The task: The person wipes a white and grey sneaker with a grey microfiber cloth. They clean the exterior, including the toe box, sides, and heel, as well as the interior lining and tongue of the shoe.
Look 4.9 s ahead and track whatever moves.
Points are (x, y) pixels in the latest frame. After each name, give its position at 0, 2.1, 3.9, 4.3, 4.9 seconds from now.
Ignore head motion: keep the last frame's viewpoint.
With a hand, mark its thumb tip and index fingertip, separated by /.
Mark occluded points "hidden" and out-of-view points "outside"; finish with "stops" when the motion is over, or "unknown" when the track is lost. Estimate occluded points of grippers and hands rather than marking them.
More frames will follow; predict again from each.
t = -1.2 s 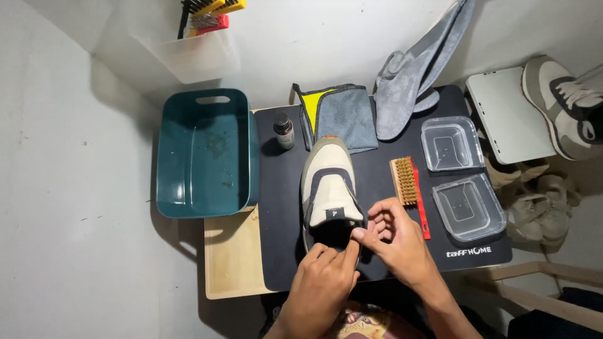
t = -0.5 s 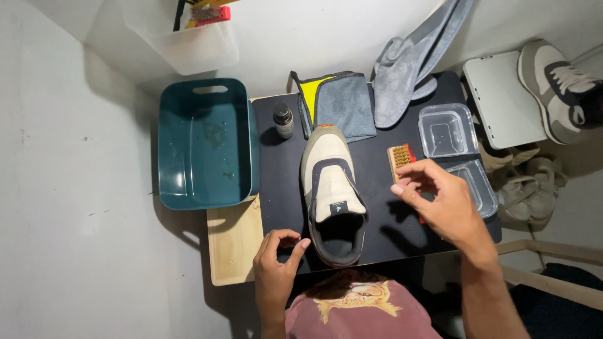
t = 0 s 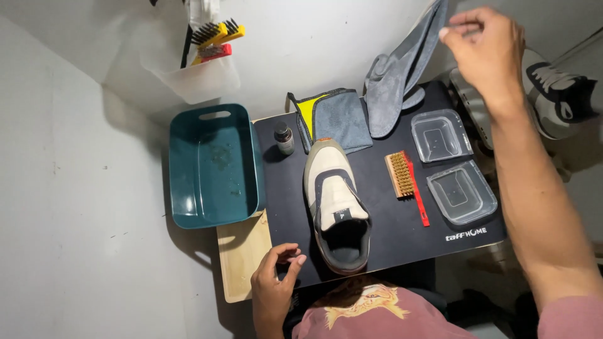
light grey microfiber cloth: (401, 73) (417, 55) (383, 67) (380, 59) (376, 120)
left hand: (302, 257)/(296, 249) (303, 256)/(300, 244) (276, 16)/(266, 16) outside/(200, 41) (309, 111)/(321, 111)
right hand: (444, 31)/(451, 23) outside unknown

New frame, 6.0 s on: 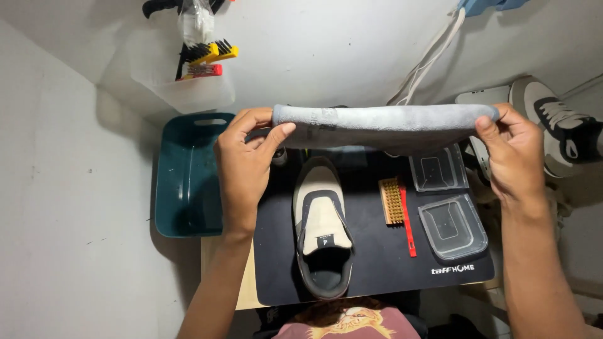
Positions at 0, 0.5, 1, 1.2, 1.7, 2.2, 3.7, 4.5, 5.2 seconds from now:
light grey microfiber cloth: (382, 127) (377, 125) (363, 120) (361, 127) (380, 168) (389, 176) (375, 140) (401, 150) (389, 153)
left hand: (290, 125)/(286, 119) (283, 84)/(284, 83) (358, 116)/(336, 99) (337, 121)/(329, 99) (342, 142)/(336, 111) (326, 141)/(341, 111) (269, 108)/(277, 133) (318, 148)/(318, 120) (302, 141)/(309, 136)
right hand: (478, 117)/(477, 117) (449, 113)/(461, 76) (379, 155)/(391, 109) (347, 234)/(333, 189) (423, 163)/(413, 155) (428, 161)/(422, 140) (469, 145)/(491, 130) (492, 125)/(519, 112) (440, 180)/(470, 158)

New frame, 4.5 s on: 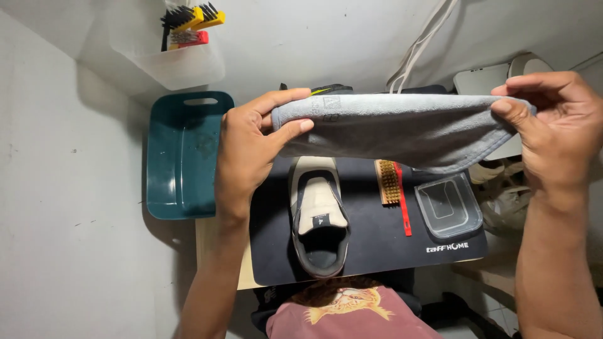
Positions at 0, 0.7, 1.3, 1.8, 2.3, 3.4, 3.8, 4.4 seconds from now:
light grey microfiber cloth: (396, 124) (384, 128) (396, 237) (405, 178) (375, 153) (364, 150) (386, 144) (333, 164)
white and grey unlaced sneaker: (318, 207) (318, 207) (318, 207) (318, 207) (318, 207) (312, 193) (312, 195) (310, 205)
left hand: (310, 123)/(309, 93) (292, 115)/(299, 108) (254, 295)/(243, 270) (390, 130)/(374, 119) (348, 109)/(317, 90) (299, 198)/(312, 182) (308, 215)/(312, 193) (294, 185)/(319, 173)
right hand: (490, 98)/(518, 83) (435, 156)/(466, 133) (597, 185)/(596, 185) (391, 114)/(376, 86) (390, 153)/(375, 131) (371, 164)/(374, 141) (396, 161)/(399, 146) (327, 196)/(315, 164)

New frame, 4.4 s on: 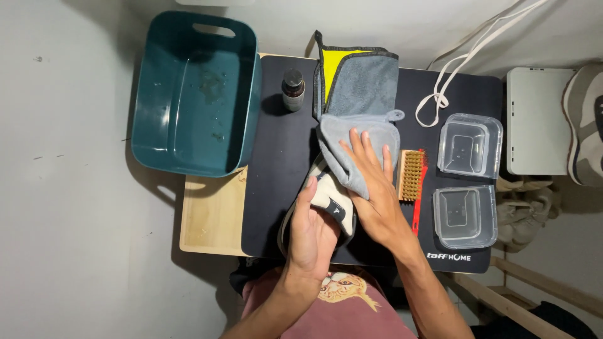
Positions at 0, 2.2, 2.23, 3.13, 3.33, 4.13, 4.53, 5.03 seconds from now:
light grey microfiber cloth: (360, 147) (422, 152) (395, 157) (433, 192) (427, 154) (391, 191) (411, 183) (426, 191)
white and grey unlaced sneaker: (327, 193) (323, 191) (323, 191) (308, 180) (317, 188) (314, 183) (314, 184) (317, 193)
left hand: (314, 164)/(343, 155) (260, 188)/(314, 174) (264, 186)/(317, 173) (255, 191)/(293, 169) (276, 190)/(304, 167) (287, 171)/(316, 155) (298, 184)/(309, 167) (294, 223)/(301, 187)
right hand: (344, 182)/(338, 142) (409, 206)/(405, 203) (394, 204)/(391, 190) (491, 218)/(458, 170) (440, 193)/(454, 156) (432, 189)/(412, 162) (427, 181)/(445, 162) (424, 197)/(501, 168)

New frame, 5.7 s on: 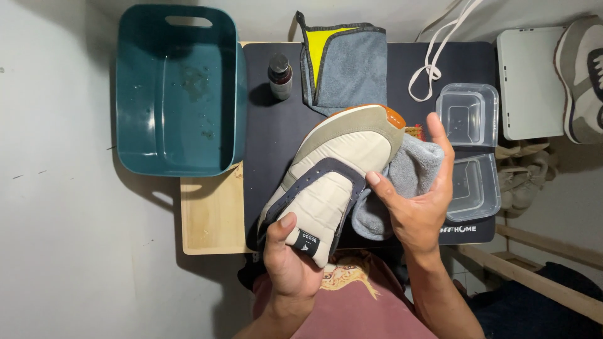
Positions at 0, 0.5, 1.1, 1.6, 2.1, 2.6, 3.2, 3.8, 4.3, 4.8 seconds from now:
light grey microfiber cloth: (405, 177) (409, 178) (411, 179) (455, 99) (339, 153) (366, 113) (366, 151) (364, 154) (348, 128) (354, 180)
white and grey unlaced sneaker: (328, 185) (333, 180) (322, 172) (305, 174) (285, 176) (295, 178) (307, 183) (300, 181) stops
left hand: (289, 213)/(306, 173) (277, 198)/(307, 175) (255, 185)/(287, 169) (266, 204)/(279, 164) (277, 171)/(315, 158) (272, 172)/(299, 154) (273, 145)/(309, 150) (275, 147)/(303, 155) (285, 144)/(303, 155) (281, 147)/(295, 159)
right hand: (370, 172)/(435, 119) (357, 193)/(440, 119) (413, 176)/(428, 129) (444, 161)/(436, 157) (336, 196)/(310, 164) (362, 151)/(345, 119) (387, 164)/(374, 147) (371, 182)/(337, 178) (384, 163)/(345, 137) (373, 215)/(335, 206)

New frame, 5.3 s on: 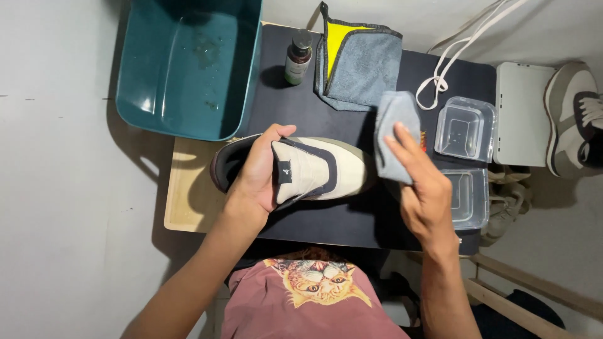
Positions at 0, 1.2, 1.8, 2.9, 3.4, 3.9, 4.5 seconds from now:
light grey microfiber cloth: (396, 135) (379, 143) (386, 154) (374, 146) (352, 176) (418, 136) (357, 149)
white and grey unlaced sneaker: (306, 169) (303, 179) (315, 183) (318, 177) (311, 174) (314, 166) (305, 164)
left hand: (294, 132)/(309, 146) (273, 147)/(297, 151) (272, 166)/(305, 161) (312, 210)/(307, 222) (297, 196)/(310, 180) (304, 205)/(295, 177) (292, 194)/(287, 175)
right hand: (411, 171)/(387, 139) (390, 184)/(377, 151) (378, 201)/(378, 167) (381, 201)/(364, 160) (368, 224)/(353, 194) (432, 158)/(444, 137) (361, 206)/(350, 165)

